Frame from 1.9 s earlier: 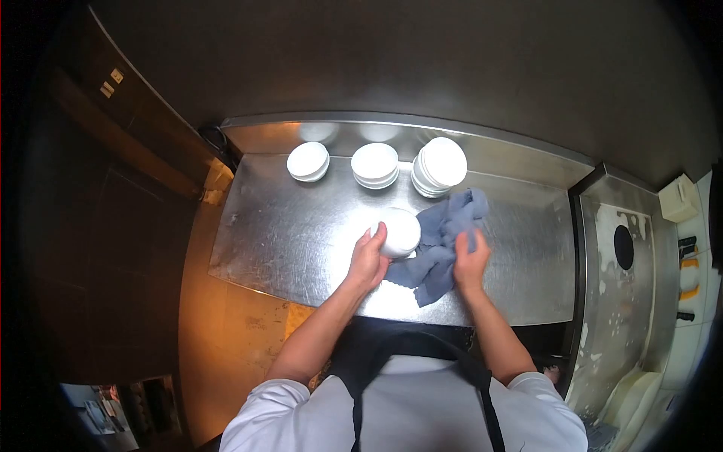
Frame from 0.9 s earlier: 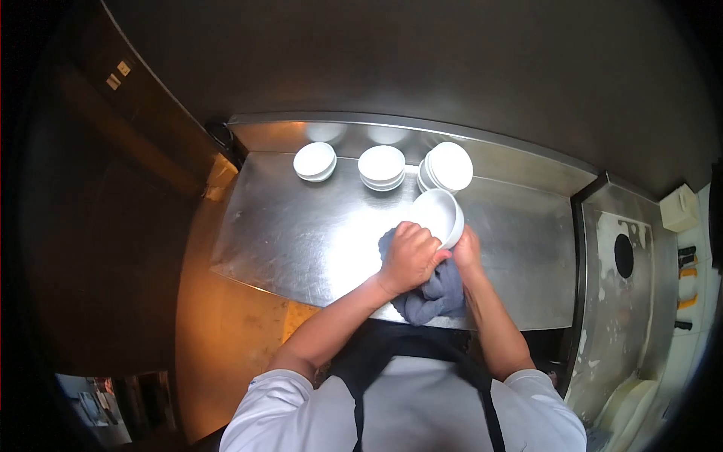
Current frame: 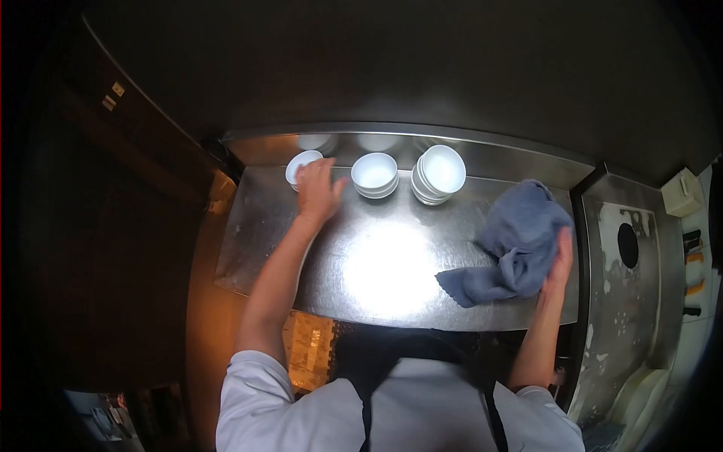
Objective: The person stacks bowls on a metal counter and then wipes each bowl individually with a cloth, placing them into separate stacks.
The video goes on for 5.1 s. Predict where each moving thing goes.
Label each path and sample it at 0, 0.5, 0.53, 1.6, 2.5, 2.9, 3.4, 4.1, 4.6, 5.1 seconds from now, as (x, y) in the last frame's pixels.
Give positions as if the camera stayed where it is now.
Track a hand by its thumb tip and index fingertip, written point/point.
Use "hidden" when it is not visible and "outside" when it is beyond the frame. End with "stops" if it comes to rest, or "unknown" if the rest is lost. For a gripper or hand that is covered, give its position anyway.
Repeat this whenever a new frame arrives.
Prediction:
blue-gray cloth: (521, 240) (480, 254) (478, 256) (474, 258) (465, 254) (437, 288) (456, 269) (444, 272) (444, 268) (437, 275)
white bowl: (374, 171) (372, 169) (373, 171) (372, 172) (401, 216) (416, 239) (415, 237) (400, 233) (394, 247) (395, 238)
left hand: (344, 175)/(336, 163) (377, 188)/(375, 191) (378, 189)/(375, 192) (369, 194)/(372, 190) (428, 242)/(426, 245) (396, 218)/(408, 217) (423, 241)/(423, 214) (402, 222)/(401, 204) (398, 221)/(410, 223) (388, 219)/(402, 218)
right hand: (559, 225)/(549, 216) (528, 227)/(517, 219) (525, 228)/(515, 220) (518, 234)/(507, 227) (431, 240)/(431, 227) (444, 225)/(430, 229) (405, 269)/(404, 251) (400, 274)/(398, 261) (396, 263)/(396, 247) (391, 273)/(392, 259)

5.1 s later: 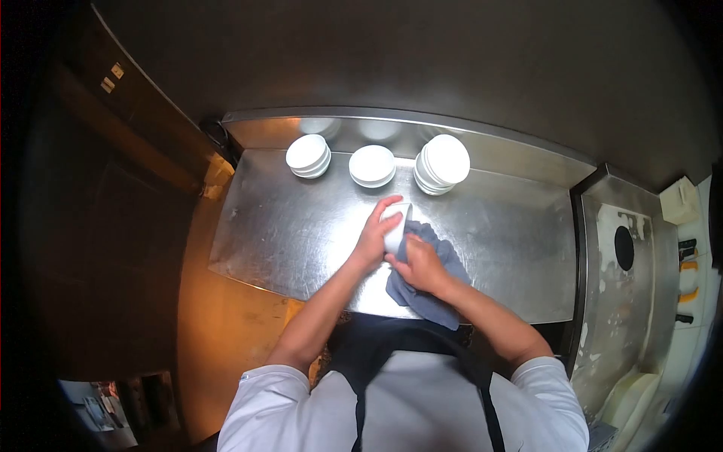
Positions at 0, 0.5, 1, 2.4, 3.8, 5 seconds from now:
blue-gray cloth: (438, 266) (442, 258) (432, 267) (447, 274) (488, 244) (429, 269)
white bowl: (396, 226) (393, 232) (397, 229) (434, 220) (304, 150) (304, 150)
white bowl: (372, 164) (372, 164) (372, 164) (372, 164) (364, 153) (418, 220)
left hand: (391, 206)/(405, 206) (397, 205)/(416, 209) (403, 201)/(415, 208) (433, 248)/(438, 241) (373, 172)/(368, 176) (426, 211)/(424, 193)
right hand: (392, 261)/(393, 247) (402, 249)/(395, 233) (404, 252)/(399, 232) (458, 195)/(434, 203) (536, 224)/(522, 219) (414, 246)/(416, 226)

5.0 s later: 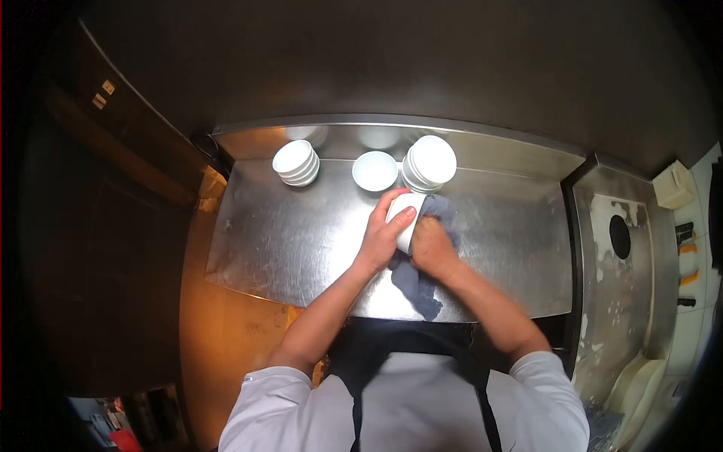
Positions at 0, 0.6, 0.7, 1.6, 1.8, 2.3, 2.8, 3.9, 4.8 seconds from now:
blue-gray cloth: (420, 269) (424, 272) (427, 269) (433, 269) (432, 268) (430, 261) (417, 282) (443, 256) (485, 230)
white bowl: (404, 220) (395, 217) (392, 232) (415, 225) (406, 220) (400, 225) (412, 225) (432, 230) (294, 147)
left hand: (412, 211)/(410, 194) (392, 203)/(400, 193) (391, 204)/(411, 206) (388, 203)/(411, 199) (380, 201)/(405, 199) (380, 197)/(405, 202) (385, 201)/(412, 206) (420, 259)/(419, 251) (304, 163)/(297, 165)
right hand: (404, 247)/(405, 228) (393, 259)/(397, 239) (391, 255)/(395, 239) (396, 258)/(400, 247) (392, 261)/(401, 250) (391, 260)/(398, 243) (400, 261)/(401, 242) (441, 200)/(429, 202) (517, 206)/(515, 206)

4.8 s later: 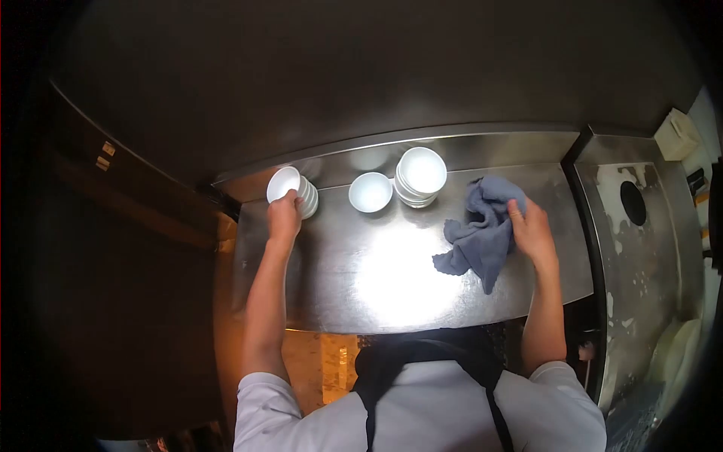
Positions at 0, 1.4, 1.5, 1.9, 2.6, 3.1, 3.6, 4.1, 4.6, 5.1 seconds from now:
blue-gray cloth: (483, 232) (438, 288) (428, 290) (423, 264) (410, 258) (396, 262) (397, 265) (449, 239) (429, 230) (432, 230)
white bowl: (371, 193) (406, 251) (404, 243) (399, 248) (381, 245) (389, 239) (389, 241) (389, 242) (393, 230) (390, 243)
left hand: (300, 197)/(294, 200) (382, 233)/(398, 231) (383, 226)/(401, 220) (399, 233)/(411, 219) (379, 226)/(394, 216) (374, 234)/(393, 226) (378, 248)/(386, 234) (381, 248)/(388, 242) (398, 245)/(402, 238) (373, 243)/(382, 232)
right hand: (510, 201)/(510, 200) (434, 225)/(422, 242) (437, 237)/(422, 249) (403, 276)/(395, 257) (392, 275)/(387, 263) (390, 291)/(389, 280) (413, 248)/(410, 244) (439, 254)/(453, 251) (412, 261)/(405, 244) (420, 256)/(417, 243)

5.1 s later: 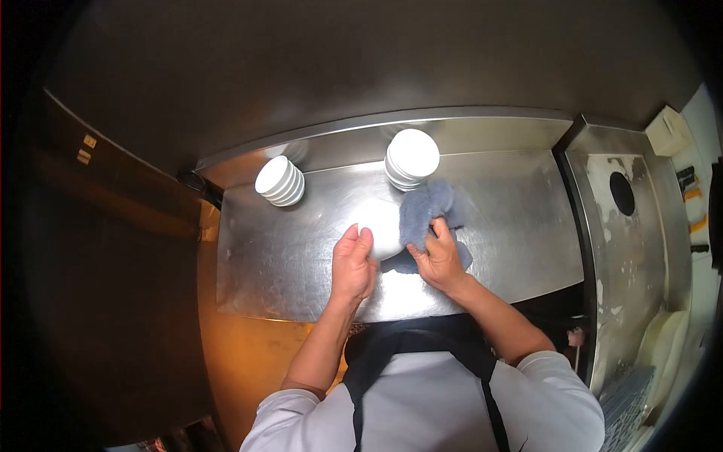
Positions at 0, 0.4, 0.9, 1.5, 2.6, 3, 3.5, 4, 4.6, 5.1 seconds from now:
blue-gray cloth: (427, 215) (397, 252) (380, 264) (393, 238) (393, 232) (379, 235) (381, 252) (439, 241) (534, 231) (510, 216)
white bowl: (381, 228) (361, 220) (370, 240) (352, 219) (340, 234) (335, 229) (335, 237) (260, 164) (271, 168) (271, 173)
left hand: (365, 229)/(375, 218) (350, 229)/(359, 222) (363, 274)/(364, 262) (311, 229)/(333, 212) (335, 229)/(344, 205) (313, 211)/(345, 210) (308, 215)/(331, 211) (264, 183)/(264, 188) (304, 178)/(293, 159) (414, 175)/(410, 171)
right hand: (415, 242)/(412, 229) (395, 236)/(385, 234) (391, 205)/(375, 212) (398, 241)/(396, 231) (351, 263)/(344, 251) (333, 262)/(337, 247) (343, 248)/(343, 232) (503, 210)/(500, 200) (601, 215)/(586, 200) (540, 196)/(529, 185)

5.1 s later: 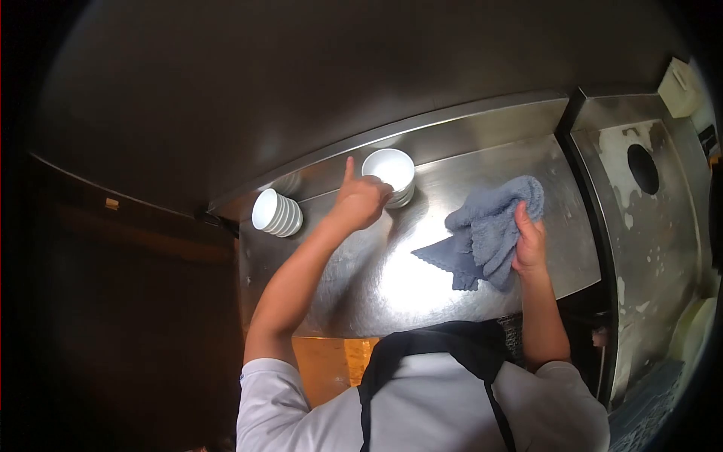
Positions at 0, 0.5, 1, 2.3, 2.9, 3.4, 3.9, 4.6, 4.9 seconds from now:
blue-gray cloth: (488, 229) (451, 220) (434, 257) (398, 261) (426, 251) (408, 238) (394, 242) (405, 234) (421, 253)
white bowl: (387, 172) (385, 211) (382, 255) (356, 261) (383, 249) (383, 242) (366, 237) (378, 245) (386, 261)
left hand: (387, 196)/(385, 192) (406, 244)/(410, 246) (344, 241)/(352, 228) (351, 239)/(376, 231) (347, 246)/(365, 235) (379, 273)/(386, 265) (371, 251)/(378, 246) (380, 272)/(383, 266) (353, 276)/(366, 263)
right hand: (521, 204)/(510, 190) (410, 258)/(415, 230) (393, 243)/(389, 234) (374, 288)/(362, 261) (414, 207)/(416, 202) (399, 209)/(391, 205) (371, 271)/(376, 244) (392, 235)/(387, 226) (411, 214)/(395, 223)

